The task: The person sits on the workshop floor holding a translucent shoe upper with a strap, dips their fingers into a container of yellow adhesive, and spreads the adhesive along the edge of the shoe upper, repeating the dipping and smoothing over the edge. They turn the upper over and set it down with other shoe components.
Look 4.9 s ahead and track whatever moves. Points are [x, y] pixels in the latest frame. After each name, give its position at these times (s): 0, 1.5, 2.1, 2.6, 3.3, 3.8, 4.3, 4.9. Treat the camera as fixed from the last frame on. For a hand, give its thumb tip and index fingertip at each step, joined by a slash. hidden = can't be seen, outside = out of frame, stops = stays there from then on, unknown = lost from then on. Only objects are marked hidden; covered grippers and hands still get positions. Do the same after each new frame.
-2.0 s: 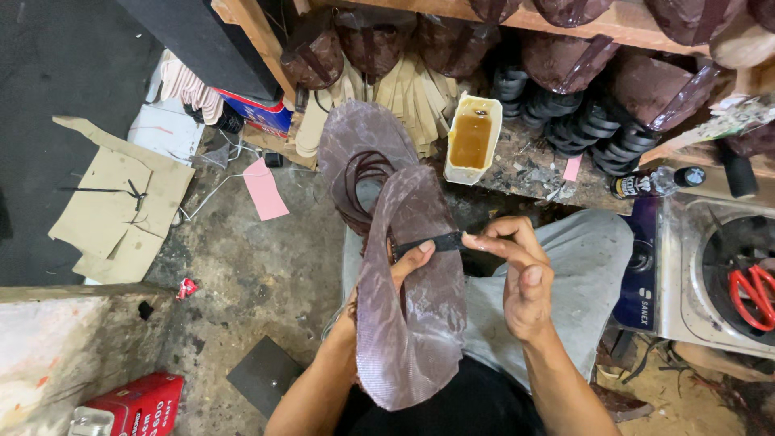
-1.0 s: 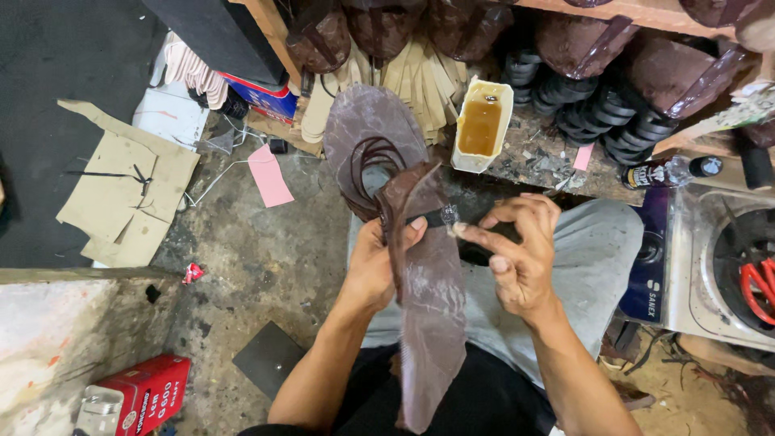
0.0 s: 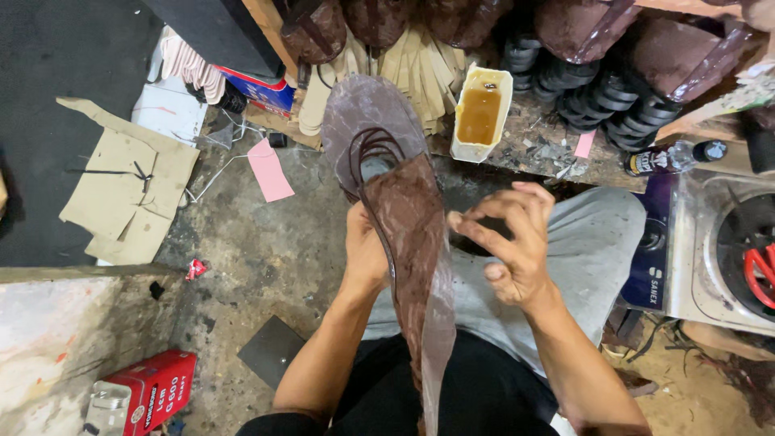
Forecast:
brown shoe upper with black strap: [418, 266] [418, 261] [426, 251] [423, 290] [422, 291] [422, 285] [402, 285] [395, 298]
left hand: [407, 206]/[414, 197] [428, 224]/[416, 185] [427, 212]/[418, 182] [421, 212]/[418, 180] [432, 222]/[446, 211] [422, 220]/[436, 212] [402, 205]/[413, 210] [417, 258]/[413, 209]
right hand: [485, 270]/[452, 221] [552, 206]/[497, 181] [543, 255]/[477, 211] [462, 226]/[505, 152] [513, 243]/[465, 193] [509, 250]/[461, 195] [501, 269]/[461, 204] [478, 158]/[487, 129]

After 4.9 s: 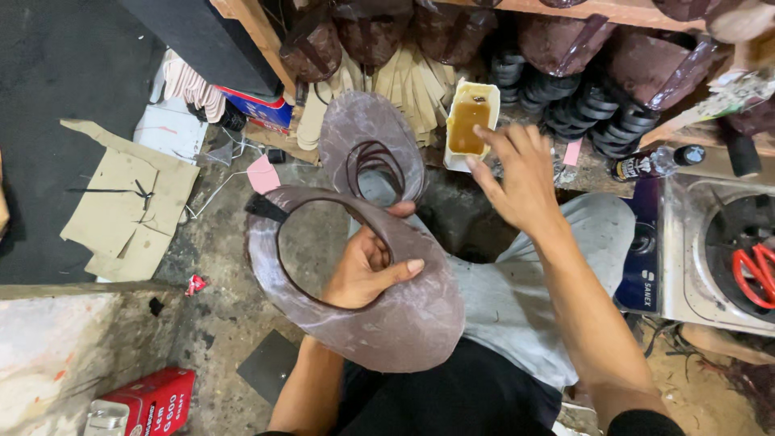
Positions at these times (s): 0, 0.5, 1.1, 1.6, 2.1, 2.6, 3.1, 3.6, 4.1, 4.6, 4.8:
brown shoe upper with black strap: [394, 303] [382, 276] [405, 280] [399, 276] [404, 277] [409, 270] [411, 264] [394, 264] [389, 260] [387, 268] [401, 270]
left hand: [413, 264]/[409, 216] [383, 227]/[394, 220] [413, 223]/[427, 219] [405, 224]/[415, 219] [394, 217]/[401, 204] [425, 247]/[440, 237] [421, 246]/[436, 232] [404, 237]/[420, 221] [391, 239]/[396, 222] [389, 238]/[397, 222] [407, 244]/[416, 223]
right hand: [470, 166]/[478, 139] [454, 155]/[475, 147] [550, 221]/[457, 218] [546, 225]/[461, 226] [494, 237]/[466, 206] [523, 229]/[459, 207] [528, 232]/[456, 205] [517, 238]/[458, 202] [440, 155]/[469, 131] [465, 152]/[483, 147] [532, 174]/[475, 175]

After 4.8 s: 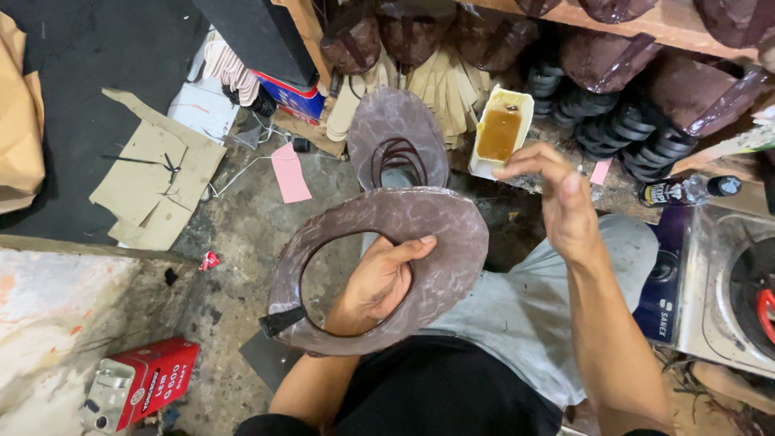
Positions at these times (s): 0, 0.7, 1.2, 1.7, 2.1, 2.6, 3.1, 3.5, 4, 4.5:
brown shoe upper with black strap: [418, 266] [426, 269] [414, 245] [417, 241] [416, 244] [417, 246] [377, 231] [366, 232] [408, 235] [404, 229]
left hand: [427, 241]/[438, 222] [436, 243]/[446, 228] [416, 225]/[422, 204] [406, 218]/[411, 198] [406, 223]/[411, 203] [407, 226]/[412, 206] [414, 255]/[422, 235] [411, 235]/[417, 223] [464, 239]/[471, 239] [451, 231]/[458, 234]
right hand: [564, 183]/[504, 180] [585, 226]/[487, 206] [555, 231]/[478, 202] [541, 244]/[478, 195] [528, 230]/[471, 188] [517, 235]/[465, 195] [473, 160]/[504, 140] [482, 157]/[502, 155] [573, 237]/[483, 207] [551, 250]/[478, 215]

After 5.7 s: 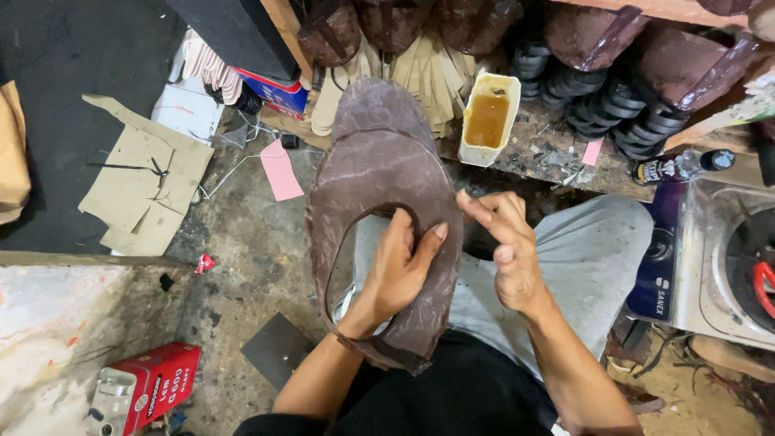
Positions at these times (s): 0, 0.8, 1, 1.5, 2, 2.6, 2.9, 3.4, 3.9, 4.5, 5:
brown shoe upper with black strap: [390, 203] [401, 204] [389, 198] [390, 201] [384, 196] [379, 179] [381, 185] [372, 177] [439, 176] outside outside
brown shoe upper with black strap: [378, 107] [378, 107] [378, 107] [378, 107] [378, 107] [378, 107] [378, 107] [378, 107] [378, 107] [407, 143] [391, 144]
left hand: [443, 229]/[436, 217] [435, 216]/[426, 213] [426, 210]/[414, 219] [441, 225]/[430, 220] [415, 232]/[407, 200] [427, 212]/[415, 203] [422, 201]/[407, 201] [407, 188]/[394, 168] [478, 199]/[465, 160] [410, 188]/[402, 164] [390, 188]/[384, 156]
right hand: [505, 251]/[464, 199] [486, 262]/[461, 209] [486, 284]/[453, 233] [511, 249]/[467, 199] [454, 143]/[481, 127] [530, 224]/[467, 197] [538, 275]/[463, 242] [554, 269]/[472, 246] [513, 264]/[614, 215] outside outside

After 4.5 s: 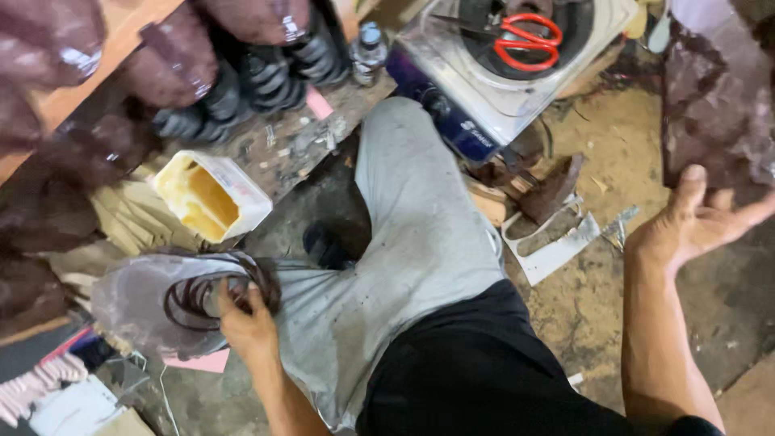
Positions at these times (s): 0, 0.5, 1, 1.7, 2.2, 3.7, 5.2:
brown shoe upper with black strap: [721, 109] [659, 208] [613, 218] [595, 229] [595, 229] hidden hidden
brown shoe upper with black strap: [176, 303] [190, 289] [200, 285] [93, 397] [124, 433] outside outside
left hand: [252, 287]/[226, 278] [248, 294]/[214, 279] [226, 278]/[219, 279] [125, 394]/[113, 369] [228, 386]/[249, 329] [278, 346]/[283, 324] [229, 365]/[227, 341]
right hand: [672, 182]/outside [667, 207]/[747, 239] [584, 230]/[642, 268] [547, 133]/[615, 89] [367, 224]/[359, 154] [194, 257]/[226, 206] [294, 397]/[244, 345]

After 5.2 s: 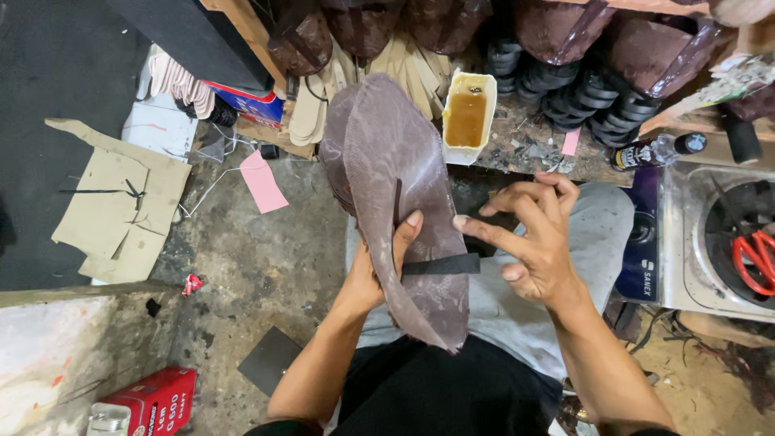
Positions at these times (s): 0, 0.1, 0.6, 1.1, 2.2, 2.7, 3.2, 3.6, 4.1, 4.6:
brown shoe upper with black strap: [406, 212] [413, 217] [415, 223] [433, 211] [420, 259] [401, 254] [406, 258] [278, 300] [366, 322] [422, 293]
left hand: [415, 217]/[414, 204] [423, 221]/[423, 213] [412, 217]/[419, 212] [395, 225]/[404, 208] [395, 213]/[412, 200] [377, 216]/[389, 230] [381, 202]/[387, 214] [400, 235]/[394, 206] [386, 208]/[391, 196] [396, 203]/[392, 182]
right hand: [502, 275]/[460, 217] [496, 262]/[460, 203] [477, 282]/[457, 234] [453, 137]/[461, 122] [489, 257]/[449, 218] [468, 266]/[444, 225] [479, 264]/[444, 229] [447, 148]/[468, 121] [478, 170]/[469, 172] [530, 261]/[461, 232]

